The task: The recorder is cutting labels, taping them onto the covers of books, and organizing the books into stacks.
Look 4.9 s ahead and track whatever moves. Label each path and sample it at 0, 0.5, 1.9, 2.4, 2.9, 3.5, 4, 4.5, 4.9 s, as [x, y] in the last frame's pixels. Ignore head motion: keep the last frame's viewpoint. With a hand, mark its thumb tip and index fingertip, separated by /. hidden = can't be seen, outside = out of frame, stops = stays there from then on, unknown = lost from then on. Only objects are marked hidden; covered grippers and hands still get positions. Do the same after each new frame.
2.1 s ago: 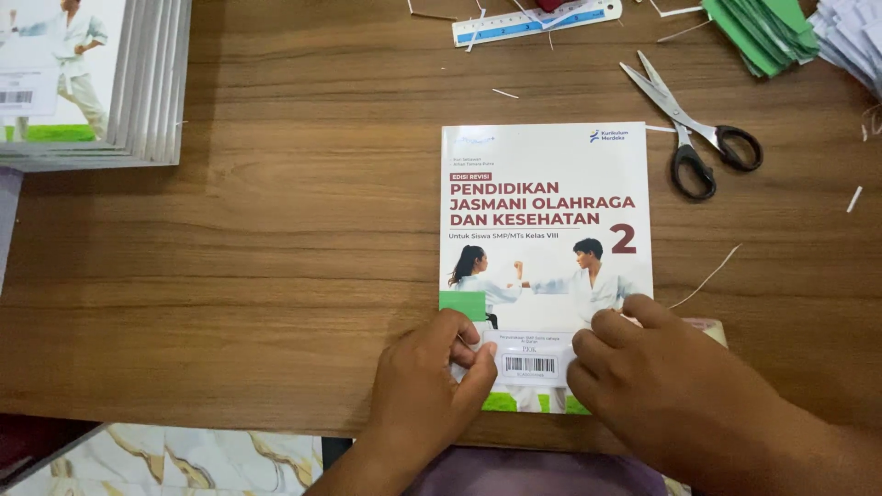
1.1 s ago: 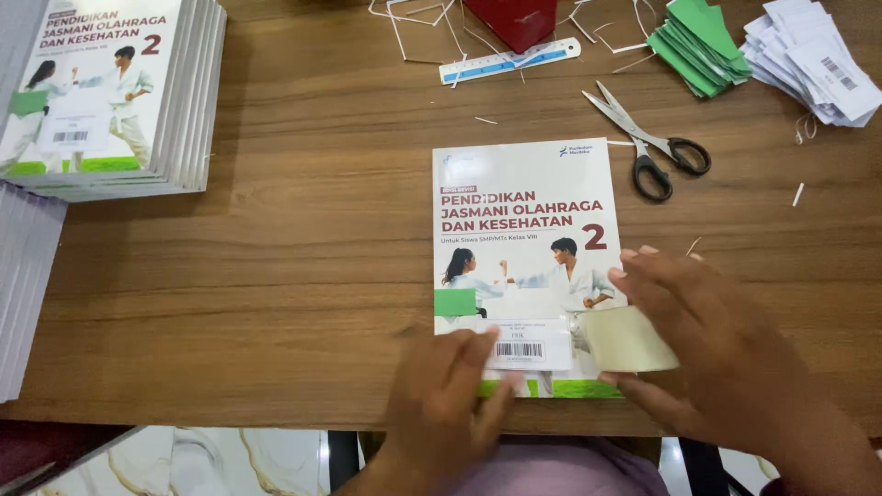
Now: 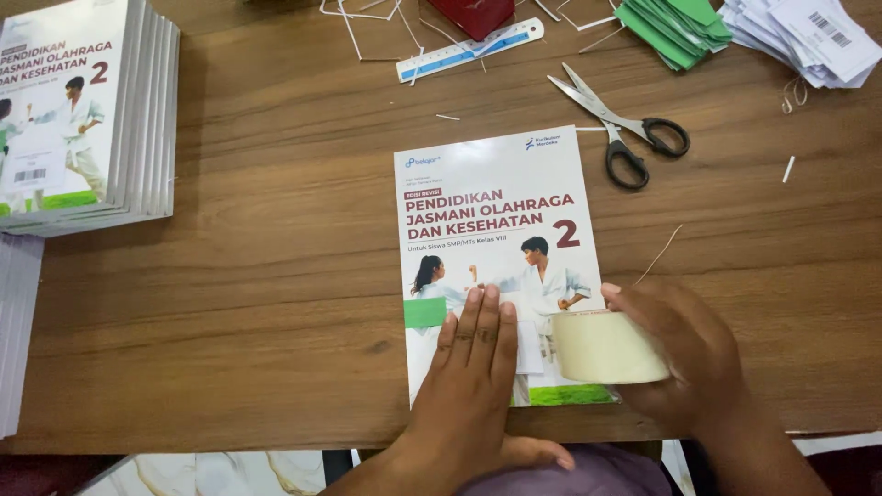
roll of clear packing tape: [611, 347] [608, 340] [613, 330] [613, 330] [613, 330] [619, 325] [614, 317] [624, 320] [622, 321]
black-handled scissors: [615, 124] [615, 124] [644, 109] [631, 131] [707, 92] [871, 213] [598, 429] [580, 390] [574, 391]
left hand: [571, 467]/[506, 308] [605, 475]/[531, 307] [603, 117]/[571, 77] [575, 111]/[570, 113] [556, 92]/[559, 66] [558, 308]/[591, 279] [562, 296]/[564, 299] [572, 299]/[569, 299] [570, 300]/[566, 299]
right hand: [606, 362]/[610, 290] [607, 353]/[624, 286] [635, 164]/[663, 126] [644, 184]/[678, 120] [676, 156]/[725, 109] [833, 275]/[776, 191] [649, 436]/[632, 444] [583, 462]/[582, 467] [577, 451]/[572, 455]

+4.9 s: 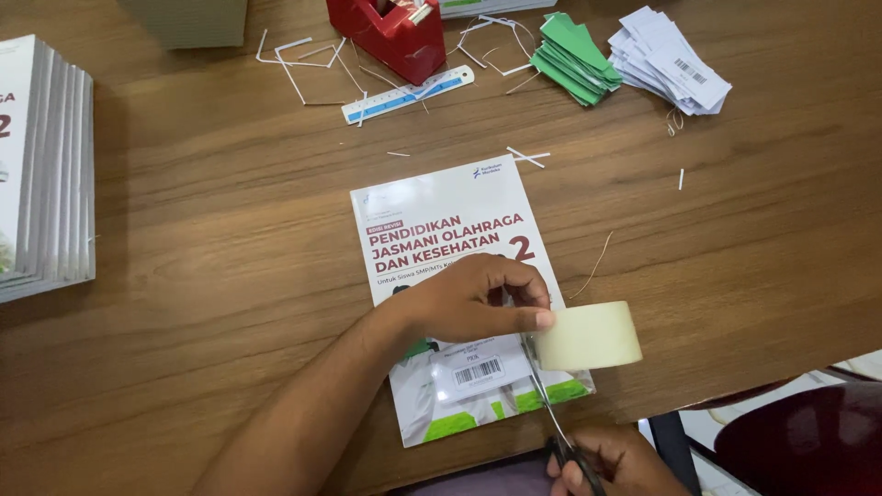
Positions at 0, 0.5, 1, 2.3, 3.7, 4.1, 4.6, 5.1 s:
roll of clear packing tape: [588, 336] [586, 336] [586, 336] [486, 231] [492, 239] stops
black-handled scissors: [551, 412] [548, 408] [549, 408] [595, 288] [628, 175] stops
left hand: [545, 324]/[538, 324] [544, 323]/[537, 324] [542, 325]/[537, 323] [484, 279]/[494, 254] [465, 424]/[444, 365] [536, 460]/[502, 349] [551, 472]/[515, 349] [543, 446]/[492, 339]
right hand: [564, 471]/[559, 477] [556, 464]/[557, 472] [554, 466]/[568, 482] [623, 357]/[645, 287] [523, 424]/[539, 340] [513, 434]/[530, 362] [518, 438]/[543, 374] [565, 345]/[574, 317]

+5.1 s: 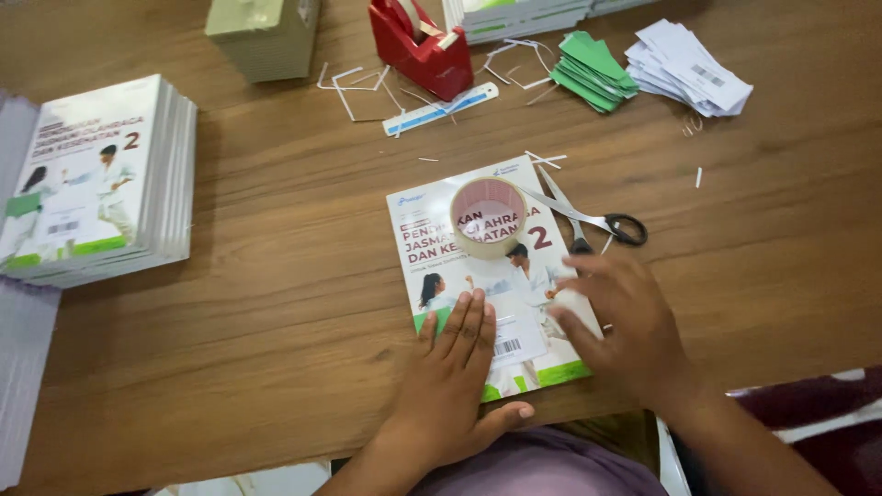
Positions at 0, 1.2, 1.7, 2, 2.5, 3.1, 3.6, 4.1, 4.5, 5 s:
white textbook with karate cover: [496, 278] [455, 182] [460, 189] stops
roll of clear packing tape: [488, 216] [508, 186] [488, 215] [489, 241] [509, 220] [507, 224] [510, 241] [510, 245] [506, 239] [505, 238]
left hand: [530, 407]/[488, 308] [469, 265]/[424, 187] [470, 252]/[455, 232] [449, 245]/[444, 246] [454, 264]/[450, 264] [405, 246]/[405, 243] [416, 259]/[416, 262] [420, 261]/[419, 256] stops
right hand: [551, 312]/[558, 286] [519, 231]/[529, 210] [503, 263]/[512, 245] [492, 288]/[500, 243] [500, 259]/[531, 259] [519, 269]/[505, 199] [513, 290]/[498, 230] [519, 289]/[498, 234] [515, 284]/[494, 229] [506, 285]/[493, 233]

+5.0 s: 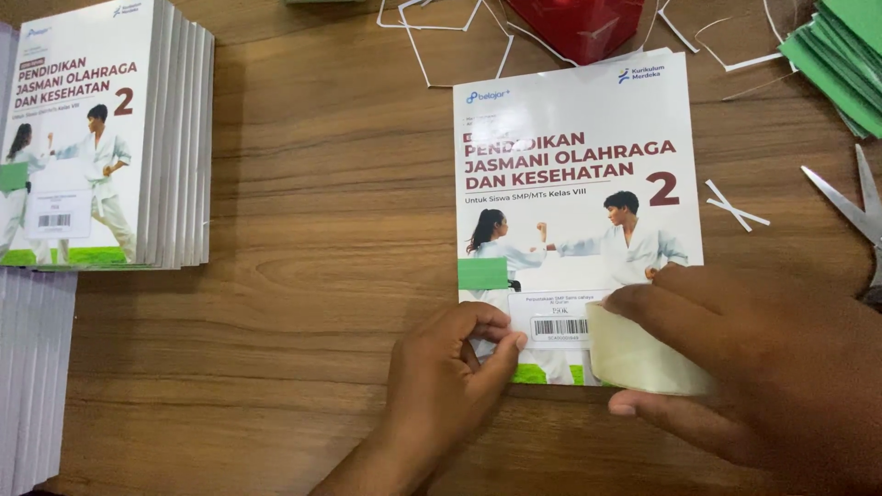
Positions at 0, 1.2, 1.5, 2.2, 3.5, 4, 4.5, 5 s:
roll of clear packing tape: [648, 347] [648, 346] [649, 346] [659, 349] [702, 330] [675, 336] [681, 337] [695, 334]
left hand: [514, 344]/[505, 328] [517, 340]/[501, 315] [517, 342]/[496, 308] [515, 348]/[516, 317] [610, 422]/[532, 301] [654, 449]/[563, 295] [672, 443]/[592, 294] [620, 326]/[612, 307]
right hand: [629, 406]/[622, 313] [626, 404]/[621, 311] [630, 401]/[623, 310] [707, 409]/[650, 306] [730, 377]/[719, 235] [711, 387]/[699, 273] [723, 370]/[717, 286] outside

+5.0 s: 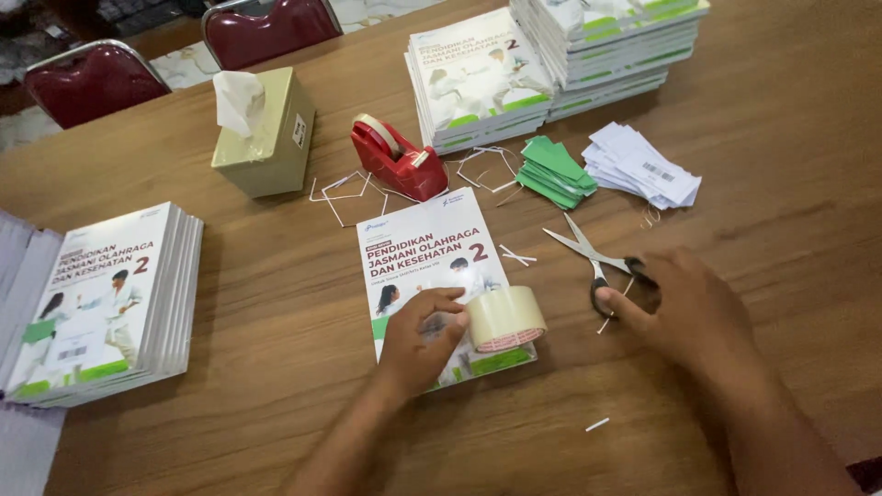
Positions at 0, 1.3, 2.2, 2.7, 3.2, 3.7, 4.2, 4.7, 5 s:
roll of clear packing tape: [506, 318] [503, 314] [500, 314] [500, 308] [512, 290] [523, 289] [565, 273] [584, 278] [584, 278]
black-handled scissors: [597, 259] [578, 483] [547, 433] [546, 428] [553, 427] [608, 417] [646, 291] [656, 272] [656, 272]
left hand: [463, 321]/[461, 316] [474, 304]/[467, 325] [470, 307]/[468, 324] [469, 304]/[465, 324] [473, 279]/[489, 299] [482, 279]/[498, 287] [565, 312]/[573, 299] [430, 339]/[416, 297] [432, 384]/[400, 302]
right hand: [603, 296]/[637, 266] outside [531, 474]/[556, 491] [533, 467]/[570, 491] [541, 470]/[555, 478] [625, 476]/[632, 396] [659, 343]/[681, 305] [595, 390]/[597, 340] [414, 334]/[409, 268]

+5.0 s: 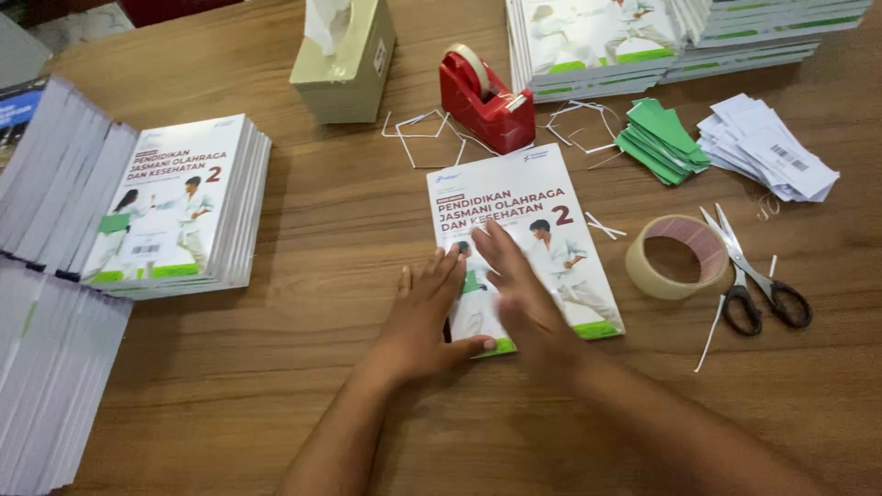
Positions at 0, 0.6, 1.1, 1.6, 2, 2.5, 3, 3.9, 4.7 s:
left hand: [490, 347]/[464, 257] [493, 357]/[447, 260] [485, 361]/[446, 264] [489, 368]/[448, 263] [490, 374]/[449, 264] [490, 376]/[449, 263] [491, 368]/[451, 262] [491, 374]/[448, 259] [491, 357]/[436, 254]
right hand: [505, 296]/[492, 222] [578, 222]/[572, 180] [545, 377]/[534, 286] [527, 381]/[542, 287] [551, 362]/[560, 282] [561, 364]/[563, 314] [567, 351]/[572, 339] [483, 294]/[505, 297] [577, 283]/[595, 292]

